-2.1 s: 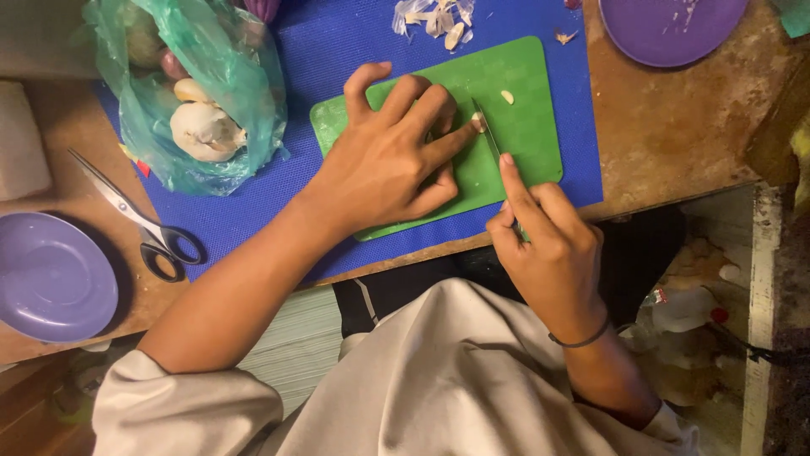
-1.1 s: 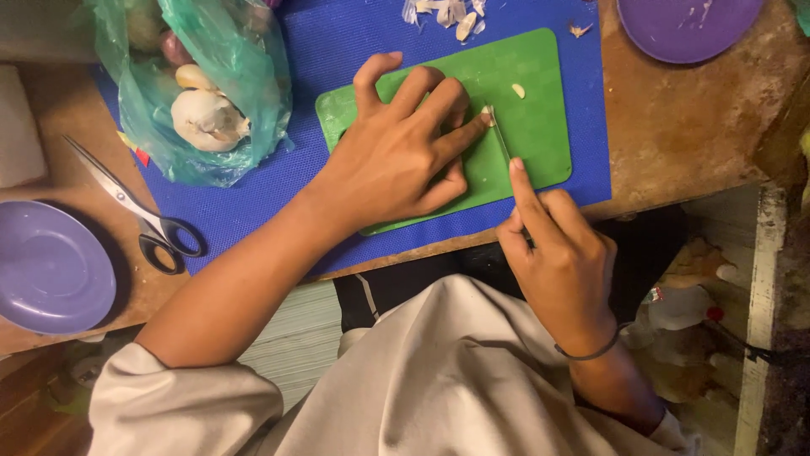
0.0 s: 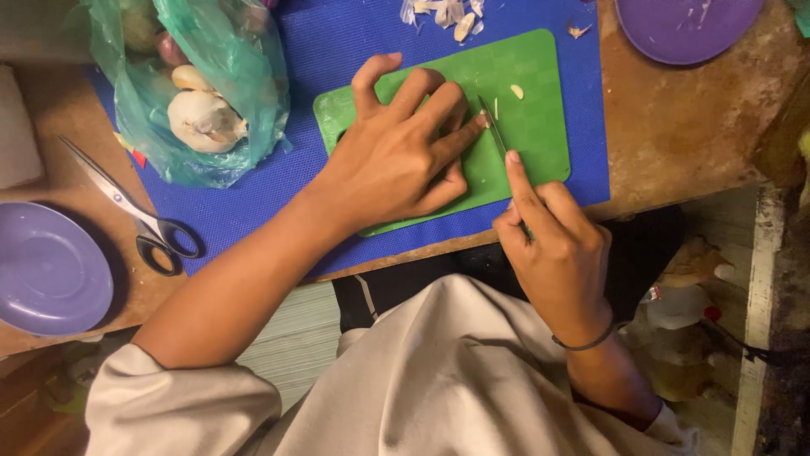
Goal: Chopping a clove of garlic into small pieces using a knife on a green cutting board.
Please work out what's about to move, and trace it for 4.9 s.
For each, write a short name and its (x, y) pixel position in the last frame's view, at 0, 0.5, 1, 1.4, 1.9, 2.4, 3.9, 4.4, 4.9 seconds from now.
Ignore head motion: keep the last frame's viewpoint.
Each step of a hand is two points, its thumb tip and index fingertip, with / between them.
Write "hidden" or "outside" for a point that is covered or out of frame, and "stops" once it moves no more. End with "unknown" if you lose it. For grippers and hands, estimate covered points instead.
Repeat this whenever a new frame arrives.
small knife with green patterned handle: (509, 165) (505, 158) (517, 169) (510, 168) (508, 166) (507, 163) (478, 188) (478, 193) (567, 151)
peeled garlic piece: (486, 119) (486, 121) (485, 122) (485, 121) (483, 121) (484, 122) (440, 144) (447, 140) (447, 140)
left hand: (461, 153)/(476, 118) (461, 151)/(475, 119) (462, 154)/(473, 122) (463, 151)/(471, 122) (466, 149)/(468, 121) (466, 152)/(468, 125) (407, 115)/(413, 97) (431, 141)/(437, 129) (425, 126)/(442, 95)
right hand: (530, 198)/(509, 157) (523, 196)/(504, 149) (533, 202)/(518, 160) (529, 199)/(510, 159) (528, 199)/(509, 158) (524, 199)/(506, 156) (507, 205)/(478, 182) (517, 215)/(477, 188) (585, 179)/(574, 138)

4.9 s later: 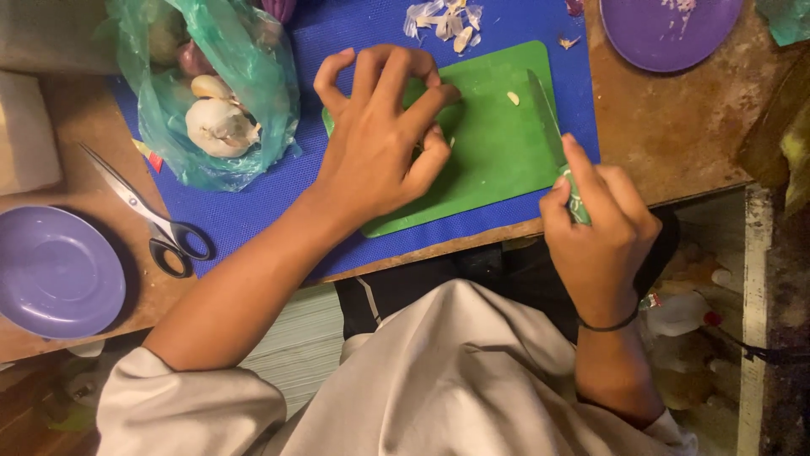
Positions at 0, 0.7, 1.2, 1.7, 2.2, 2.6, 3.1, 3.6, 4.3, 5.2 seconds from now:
small knife with green patterned handle: (561, 153) (534, 166) (530, 170) (519, 167) (518, 166) (512, 151) (522, 177) (511, 182) (545, 155) (454, 184)
peeled garlic piece: (449, 142) (449, 142) (449, 142) (449, 142) (449, 142) (449, 142) (449, 142) (449, 142) (449, 142) (407, 153)
peeled garlic piece: (513, 98) (502, 103) (499, 107) (501, 109) (501, 108) (499, 108) (497, 110) (499, 108) (499, 108) (418, 138)
left hand: (428, 129)/(443, 101) (461, 158)/(476, 121) (465, 159)/(489, 109) (470, 158)/(492, 109) (470, 156)/(488, 111) (470, 153)/(486, 111) (470, 155)/(487, 112) (456, 165)/(479, 128) (394, 94)/(431, 43) (370, 89)/(419, 42)
right hand: (579, 179)/(567, 141) (550, 184)/(537, 147) (542, 189)/(531, 151) (524, 191)/(520, 149) (525, 191)/(516, 149) (524, 181)/(513, 135) (536, 204)/(521, 170) (545, 208)/(512, 177) (559, 183)/(545, 143) (472, 207)/(450, 172)

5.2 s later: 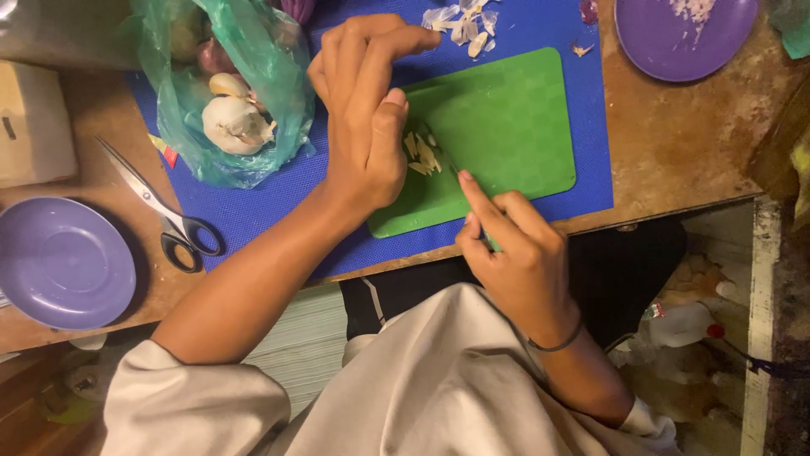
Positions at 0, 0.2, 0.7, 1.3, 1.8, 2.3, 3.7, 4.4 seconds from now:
small knife with green patterned handle: (464, 187) (466, 186) (478, 195) (506, 179) (526, 118) (535, 125) (502, 194) (505, 192)
left hand: (390, 90)/(437, 46) (387, 89)/(434, 49) (445, 91)/(447, 49) (401, 104)/(435, 43) (403, 89)/(439, 66) (400, 76)/(436, 61) (402, 72)/(433, 60) (403, 79)/(436, 66)
right hand: (481, 210)/(461, 175) (485, 206)/(464, 173) (490, 207)/(480, 169) (518, 196)/(512, 159) (529, 135)/(531, 118) (538, 140)/(549, 125) (532, 206)/(525, 201) (527, 202)/(522, 194)

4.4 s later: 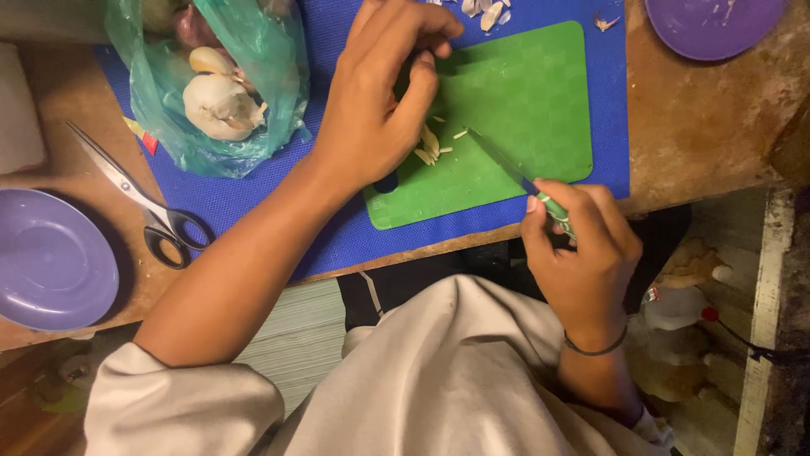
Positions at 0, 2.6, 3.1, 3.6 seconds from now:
small knife with green patterned handle: (528, 186) (547, 101) stops

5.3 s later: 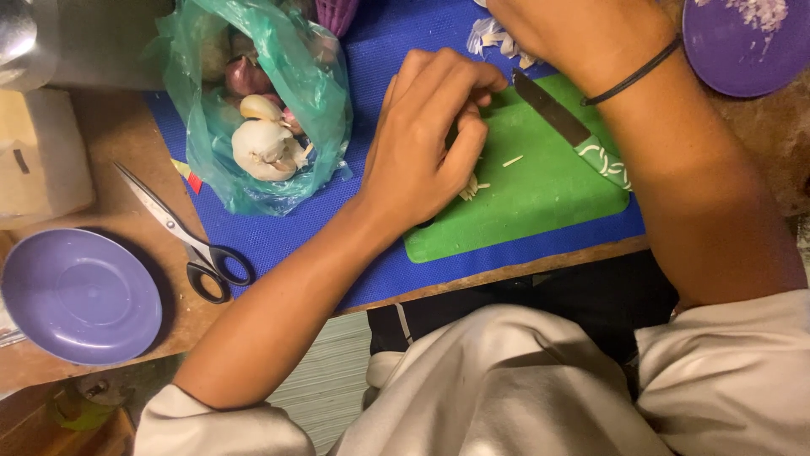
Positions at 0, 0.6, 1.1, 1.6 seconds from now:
left hand: (467, 108)/(499, 96) (472, 109)/(504, 97) (485, 122)/(512, 112) (490, 130)/(500, 130)

